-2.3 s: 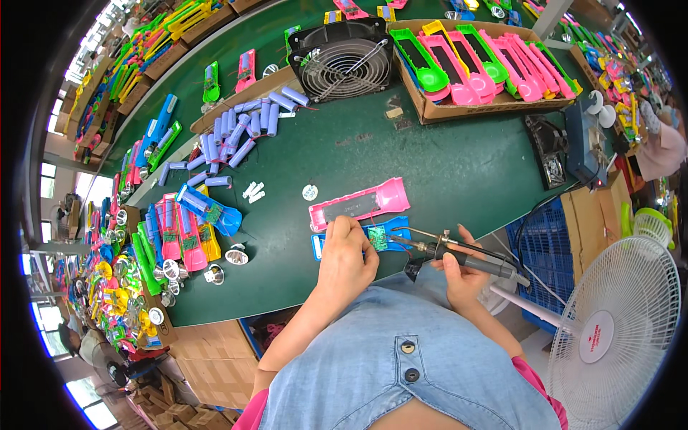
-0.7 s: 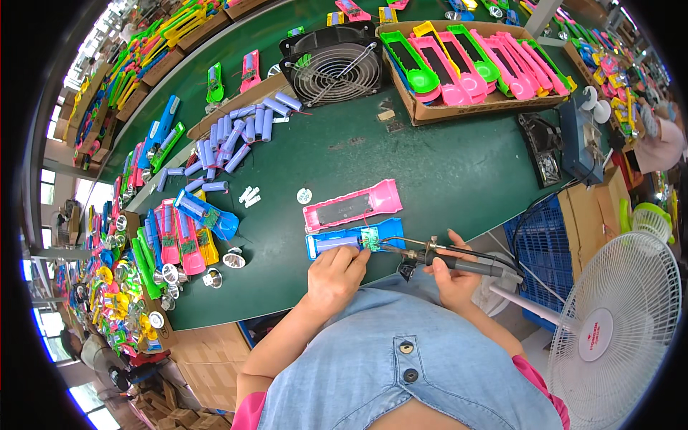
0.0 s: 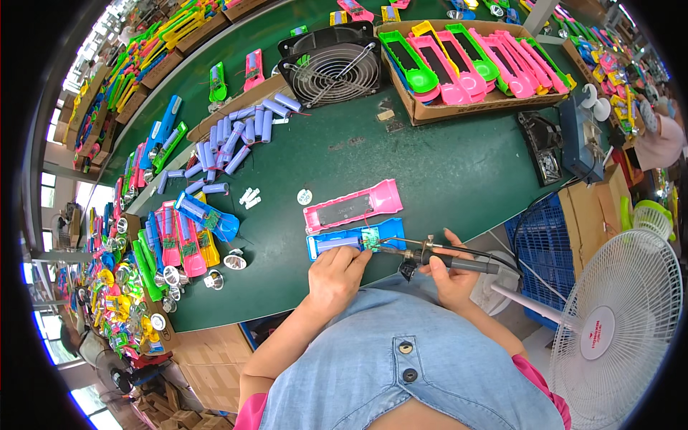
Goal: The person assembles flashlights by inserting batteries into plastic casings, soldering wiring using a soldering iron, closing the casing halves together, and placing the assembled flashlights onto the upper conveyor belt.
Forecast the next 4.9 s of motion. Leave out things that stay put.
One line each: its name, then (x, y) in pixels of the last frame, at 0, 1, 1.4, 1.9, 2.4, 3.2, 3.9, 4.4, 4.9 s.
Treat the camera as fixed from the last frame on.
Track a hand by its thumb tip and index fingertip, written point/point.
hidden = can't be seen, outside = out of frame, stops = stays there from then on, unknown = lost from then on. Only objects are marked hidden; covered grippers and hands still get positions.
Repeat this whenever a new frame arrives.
soldering iron: (449, 260) (510, 214) (515, 211) (505, 215) (508, 211) (474, 57) (445, 214) (437, 226) (419, 219)
pink flashlight cover with solar panel: (353, 206) (359, 221) outside outside outside outside outside outside hidden
blue flashlight casing with battery and circuit board: (356, 239) (373, 238) outside outside outside outside outside outside hidden
pink flashlight casing with battery and circuit board: (354, 10) (354, 10) (354, 10) (354, 10) outside (357, 233) (343, 241) stops
yellow flashlight cover with solar panel: (435, 45) (435, 45) (435, 45) (435, 45) (435, 45) (429, 38) (391, 211) (368, 219) (362, 219)
pink flashlight cover with solar panel: (439, 68) (439, 68) (439, 68) (439, 68) (439, 68) (452, 60) (475, 86) stops
left hand: (361, 263)/(368, 253) (341, 257)/(321, 246) (349, 22)/(320, 5) (357, 6)/outside outside (361, 248)/(386, 213) (343, 223)/(344, 221) (333, 218)/(334, 217) (336, 217)/(337, 217)
right hand: (429, 263)/(433, 248) (498, 212)/(503, 203) (503, 195)/(510, 188) (494, 205)/(502, 199) (498, 198)/(505, 187) (470, 54)/(468, 35) (434, 212)/(433, 197) (414, 230)/(418, 219) (402, 219)/(402, 212)

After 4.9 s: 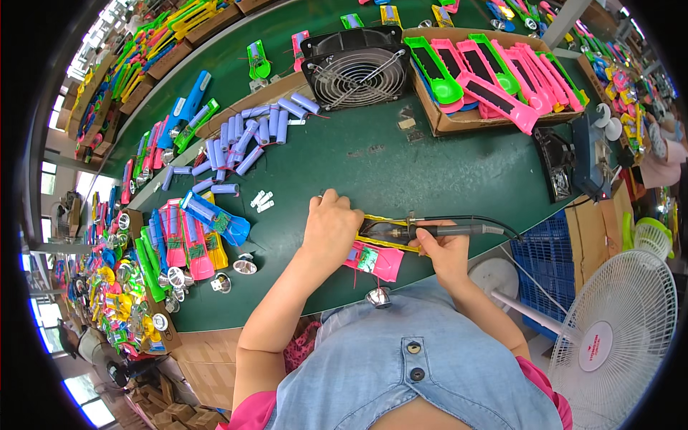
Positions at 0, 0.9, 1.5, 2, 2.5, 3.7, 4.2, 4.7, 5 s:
soldering iron: (435, 231) (458, 250) (457, 245) (466, 253) (458, 231) (428, 245) (456, 255) (470, 265) (467, 265)
pink flashlight casing with battery and circuit board: (363, 259) (363, 259) (363, 259) (363, 259) (363, 259) (378, 247) (374, 234) stops
yellow flashlight cover with solar panel: (382, 231) (392, 233) (394, 233) (374, 227) (381, 200) stops
left hand: (352, 225)/(352, 225) (349, 224)/(350, 224) (379, 267)/(392, 258) (375, 232)/(376, 231) (379, 230)/(377, 230) (372, 245)/(375, 237) (386, 252)/(389, 248) (379, 243)/(377, 239) (381, 250)/(380, 246)
right hand: (418, 230)/(419, 223) (433, 259)/(452, 234) (430, 257)/(445, 226) (441, 254)/(449, 238) (443, 234)/(444, 225) (402, 264)/(412, 222) (427, 266)/(442, 237) (452, 265)/(459, 250) (450, 263)/(457, 250)

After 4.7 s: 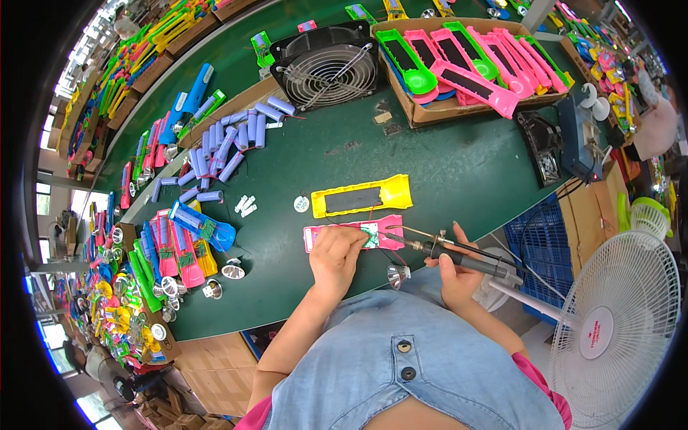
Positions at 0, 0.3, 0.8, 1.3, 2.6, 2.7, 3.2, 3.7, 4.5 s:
soldering iron: (457, 257) (454, 257) (442, 255) (450, 254) (448, 258) (449, 259) (445, 258) (445, 257) (494, 232)
left hand: (363, 239)/(360, 236) (365, 246)/(363, 242) (359, 246)/(355, 244) (358, 245)/(355, 244) (354, 254)/(356, 246) (357, 256)/(360, 247) (357, 262)/(364, 247) (359, 262)/(365, 248) (310, 209)/(316, 194)
right hand: (439, 258)/(445, 242) (436, 256)/(443, 242) (424, 258)/(429, 244) (433, 255)/(439, 240) (435, 260)/(438, 245) (432, 263)/(434, 248) (428, 260)/(433, 246) (427, 259)/(432, 246) (480, 231)/(488, 220)

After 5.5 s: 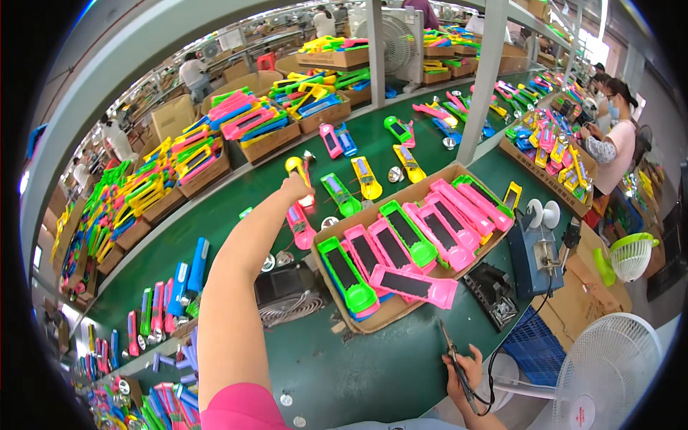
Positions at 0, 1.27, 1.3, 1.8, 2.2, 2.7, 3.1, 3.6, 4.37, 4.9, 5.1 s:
soldering iron: (459, 369) (474, 329) (471, 337) (395, 409) (399, 405) (386, 388) (386, 387) (410, 401) (403, 395) (419, 382) (411, 378)
pink flashlight casing with battery and circuit board: (307, 183) (283, 268) (283, 268) (283, 268) (283, 268) (283, 268) (283, 268) (283, 268) (283, 268) hidden hidden
yellow flashlight cover with solar panel: (296, 172) (258, 284) stops
green flashlight casing with battery and circuit board: (341, 195) (337, 420) (336, 422) outside stops
pink flashlight cover with solar panel: (413, 286) (412, 301) (409, 310) (345, 417) (334, 418) (334, 415) (334, 414) (336, 420) (337, 424) outside outside
left hand: (311, 190)/(293, 175) (360, 427)/(353, 398) (364, 423)/(355, 396) (327, 416)/(326, 410) (313, 409)/(315, 409) (315, 408)/(319, 406) (314, 408)/(316, 406) (314, 407)/(315, 404) (350, 419)/(351, 415) (336, 405)/(337, 404) (336, 405)/(337, 403)
right hand: (447, 362)/(453, 357) (454, 311)/(459, 299) (454, 320)/(461, 307) (393, 409)/(383, 404) (376, 412)/(377, 401) (369, 393)/(367, 389) (368, 394)/(367, 390) (398, 405)/(400, 393) (383, 406)/(386, 385) (399, 393)/(400, 381) (397, 386)/(397, 379)

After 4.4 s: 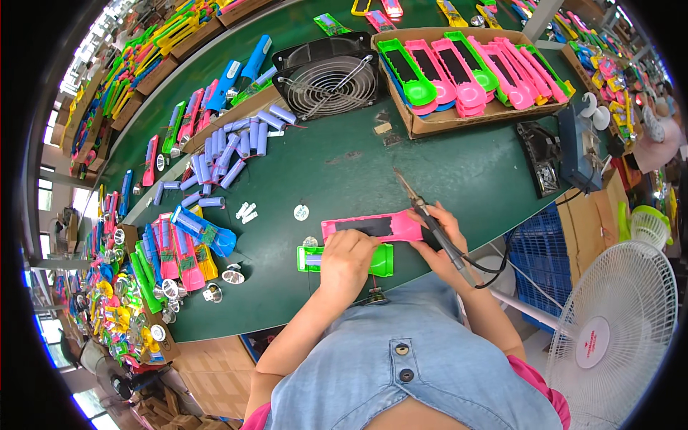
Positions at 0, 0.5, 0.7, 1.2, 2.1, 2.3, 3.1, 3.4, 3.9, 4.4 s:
soldering iron: (439, 231) (463, 214) (452, 212) (447, 214) (403, 255) (412, 245) (457, 272) (451, 266) (443, 263) (459, 263)
green flashlight casing with battery and circuit board: (346, 259) (346, 259) (346, 259) (346, 259) (346, 259) (359, 251) stops
pink flashlight cover with solar panel: (372, 228) (357, 223) stops
left hand: (374, 249)/(377, 243) (358, 232)/(360, 230) (359, 232)/(361, 230) (361, 232)/(362, 231) (359, 235)/(360, 230) (353, 256)/(357, 247) (369, 265)/(369, 261) (360, 257)/(355, 256) (360, 253)/(356, 253) (359, 252)/(356, 251)
right hand: (412, 243)/(425, 210) (439, 221)/(442, 208) (434, 219)/(436, 210) (425, 221)/(424, 212) (382, 281)/(389, 235) (389, 269)/(393, 223) (432, 273)/(442, 254) (435, 262)/(440, 246) (426, 262)/(431, 250) (438, 262)/(443, 248)

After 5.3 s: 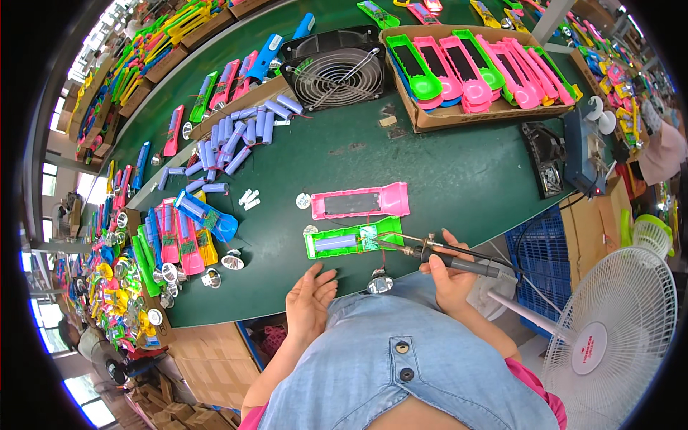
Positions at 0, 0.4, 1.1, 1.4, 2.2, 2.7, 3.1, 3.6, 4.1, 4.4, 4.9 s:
soldering iron: (449, 260) (450, 263) (453, 265) (449, 266) (457, 264) (446, 260) (444, 260) (458, 258) (454, 261) (452, 259) (466, 258)
left hand: (309, 273)/(319, 264) (343, 253)/(343, 251) (360, 265)/(368, 248) (360, 265)/(368, 249) (359, 264)/(367, 247) (361, 263)/(367, 244) (360, 262)/(367, 245) (360, 262)/(368, 245) (359, 260)/(366, 246) (359, 258)/(364, 246) (357, 264)/(354, 258)
right hand: (429, 260)/(438, 242) (429, 263)/(439, 245) (434, 262)/(440, 252) (429, 264)/(437, 251) (433, 262)/(440, 249) (427, 258)/(434, 245) (427, 257)/(432, 246) (437, 258)/(444, 243) (436, 259)/(442, 245) (433, 258)/(438, 243) (447, 256)/(453, 243)

